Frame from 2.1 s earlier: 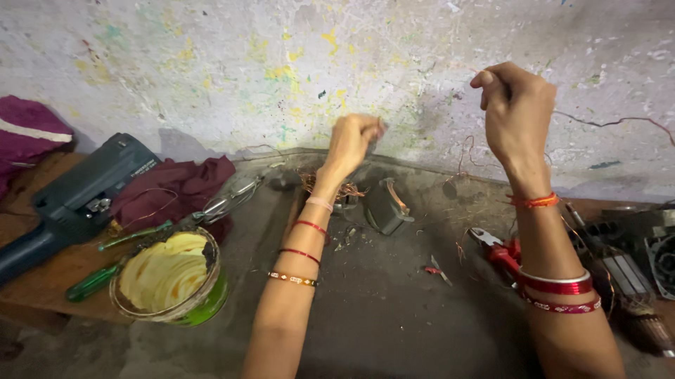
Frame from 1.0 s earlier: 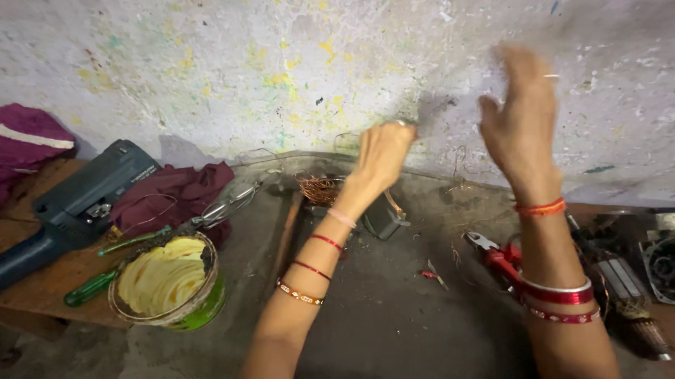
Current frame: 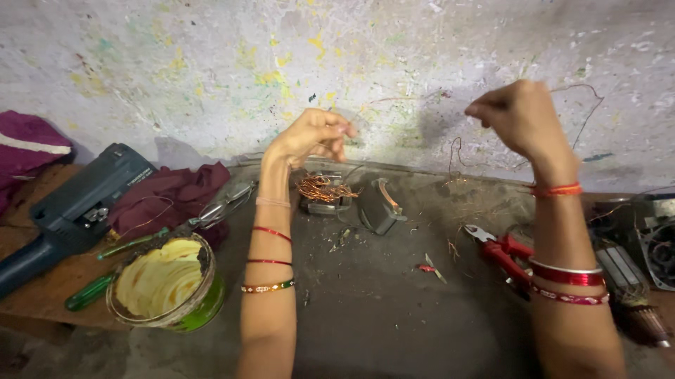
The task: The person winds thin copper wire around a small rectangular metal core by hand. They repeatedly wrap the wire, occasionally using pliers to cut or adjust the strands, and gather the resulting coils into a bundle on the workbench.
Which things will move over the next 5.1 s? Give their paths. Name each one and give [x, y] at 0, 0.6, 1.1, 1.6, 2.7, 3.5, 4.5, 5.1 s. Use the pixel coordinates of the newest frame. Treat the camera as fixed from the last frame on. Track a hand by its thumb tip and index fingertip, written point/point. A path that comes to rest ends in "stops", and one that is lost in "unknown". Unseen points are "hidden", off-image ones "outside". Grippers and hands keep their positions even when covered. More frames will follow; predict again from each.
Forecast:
thin copper wire strand: [427, 99] [403, 112] [379, 94] [357, 143] [409, 117] [389, 151] [392, 146] [361, 131]
left hand: [343, 128]/[351, 134] [340, 106]/[349, 120] [306, 99]/[321, 98] [344, 92]/[339, 75] [368, 119]/[387, 130] [379, 115]/[386, 93] [346, 97]/[363, 104] [318, 78]/[329, 64]
right hand: [471, 111]/[473, 108] [451, 159]/[452, 153] [438, 163]/[438, 161] [388, 215]/[389, 214] [437, 107]/[436, 114] [391, 167]/[389, 166] [423, 123]/[423, 125] [388, 151]/[383, 150]

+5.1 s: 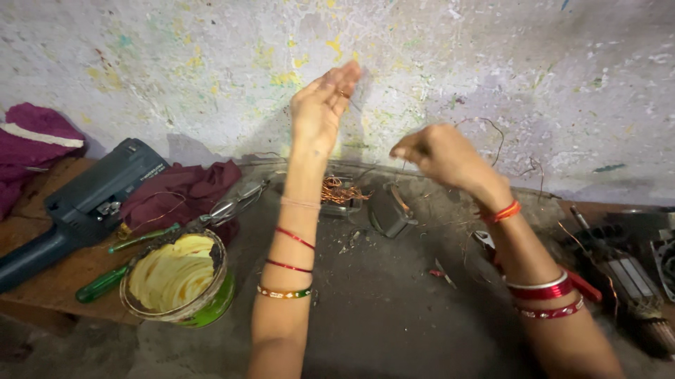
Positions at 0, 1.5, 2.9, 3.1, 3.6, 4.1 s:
thin copper wire strand: [371, 132] [419, 124] [392, 115] [386, 116] [390, 121] [395, 87]
left hand: [330, 78]/[341, 65] [357, 125]/[353, 144] [265, 101]/[271, 118] [261, 109]/[266, 125] [289, 103]/[293, 121] [356, 103]/[355, 128]
right hand: [398, 152]/[393, 151] [473, 118]/[467, 114] [479, 174]/[479, 170] [476, 171]/[476, 164] [470, 161]/[461, 125] [411, 108]/[419, 58]

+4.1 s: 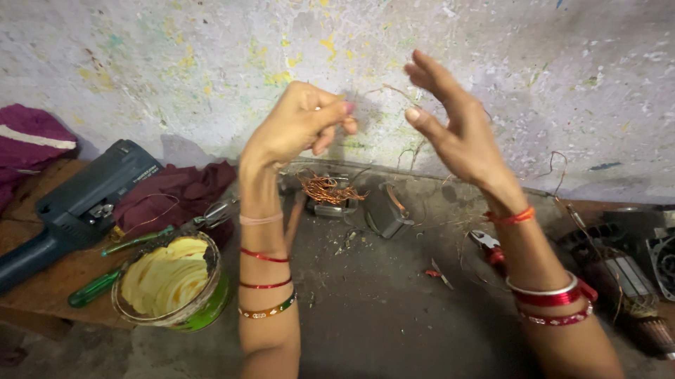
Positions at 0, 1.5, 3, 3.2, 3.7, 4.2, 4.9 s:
thin copper wire strand: [390, 88] [380, 174] [395, 186] [399, 175] [403, 190] [414, 195] [366, 178]
left hand: [352, 105]/[351, 130] [367, 166]/[379, 186] [387, 191]/[374, 201] [378, 176]/[368, 190] [393, 195]/[381, 207] [388, 211]/[377, 232] [269, 136]/[319, 127]
right hand: [406, 110]/[414, 59] [391, 166]/[399, 167] [406, 184]/[404, 171] [415, 178]/[418, 172] [420, 195]/[413, 172] [446, 161]/[443, 171] [402, 216]/[403, 214]

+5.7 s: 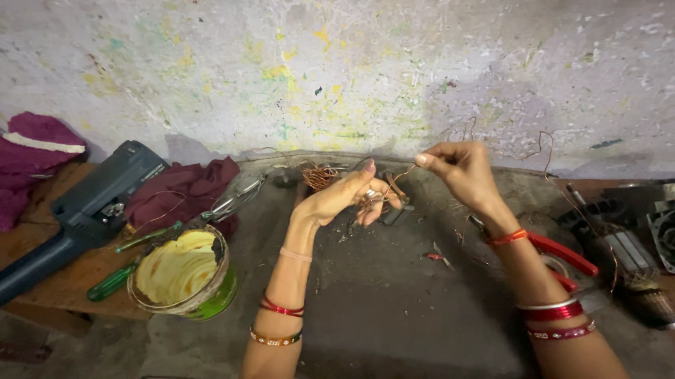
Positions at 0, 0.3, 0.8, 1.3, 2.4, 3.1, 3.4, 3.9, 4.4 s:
thin copper wire strand: [399, 176] [385, 154] [368, 155] [392, 167] [366, 150] [396, 174] [372, 152] [359, 144] [386, 161]
left hand: [368, 161]/[397, 204] [316, 130]/[384, 158] [309, 141]/[370, 126] [380, 179]/[389, 170] [341, 150]/[367, 128] [389, 182]/[397, 190] [348, 153]/[365, 156] [295, 127]/[357, 123] [395, 174]/[386, 149]
right hand: [422, 159]/[424, 160] [410, 160]/[412, 167] [391, 187]/[393, 180] [399, 177]/[414, 176] [398, 180]/[408, 179] [407, 165]/[412, 160] [420, 165]/[413, 138] [393, 183]/[397, 181] [398, 188]/[401, 179]

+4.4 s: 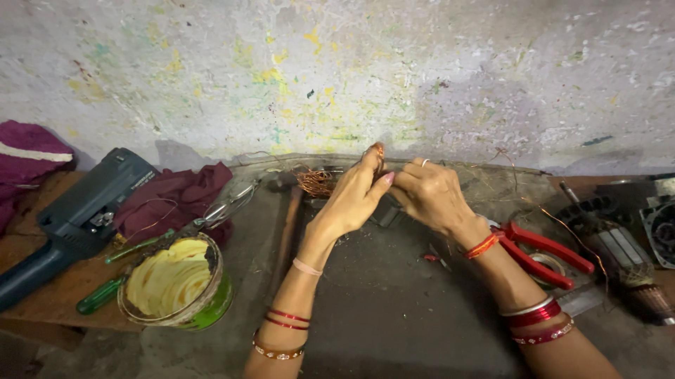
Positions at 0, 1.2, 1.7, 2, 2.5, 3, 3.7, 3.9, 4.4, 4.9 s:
thin copper wire strand: [381, 160] [392, 173] [394, 159] [394, 159] [388, 165] [387, 166] [375, 161] [380, 164] [381, 164] [375, 159]
left hand: [391, 174]/[381, 149] [398, 179]/[387, 173] [381, 168]/[380, 174] [380, 166]/[378, 176] [388, 167]/[383, 174] [391, 168]/[386, 171] [381, 161]/[371, 162] [386, 164]/[379, 165] [367, 157]/[355, 160] [370, 158]/[362, 159]
right hand: [394, 187]/[397, 179] [421, 163]/[422, 162] [442, 145]/[448, 150] [437, 149]/[445, 149] [429, 180]/[423, 170] [421, 194]/[425, 176] [420, 189]/[421, 168] [417, 185]/[434, 169] [443, 217]/[426, 208] [457, 158]/[453, 141]

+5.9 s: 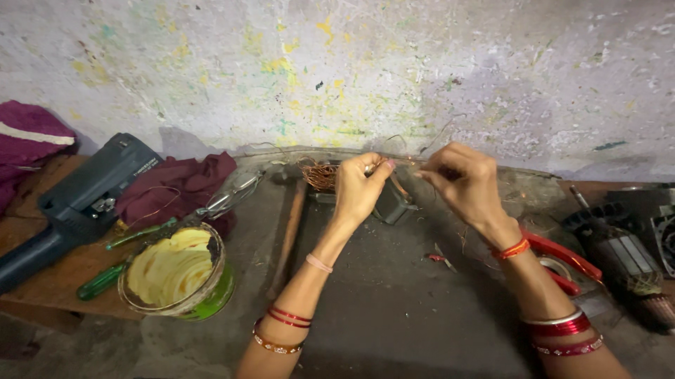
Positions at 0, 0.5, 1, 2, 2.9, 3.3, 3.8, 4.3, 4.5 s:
thin copper wire strand: [401, 161] [388, 174] [383, 178] [402, 144] [429, 204] [430, 166] [403, 162] [394, 151] [398, 149]
left hand: [392, 161]/[390, 172] [391, 165]/[377, 172] [385, 160]/[363, 173] [404, 170]/[392, 179] [437, 214]/[421, 212] [367, 155]/[368, 165] [366, 156]/[366, 169] [354, 142]/[354, 160] [358, 143]/[358, 160]
right hand: [420, 172]/[426, 168] [400, 198]/[408, 202] [395, 229]/[401, 233] [465, 139]/[457, 147] [491, 129]/[481, 136] [580, 127]/[573, 128] [502, 136]/[502, 120] [464, 151]/[428, 175] [422, 213]/[415, 184]

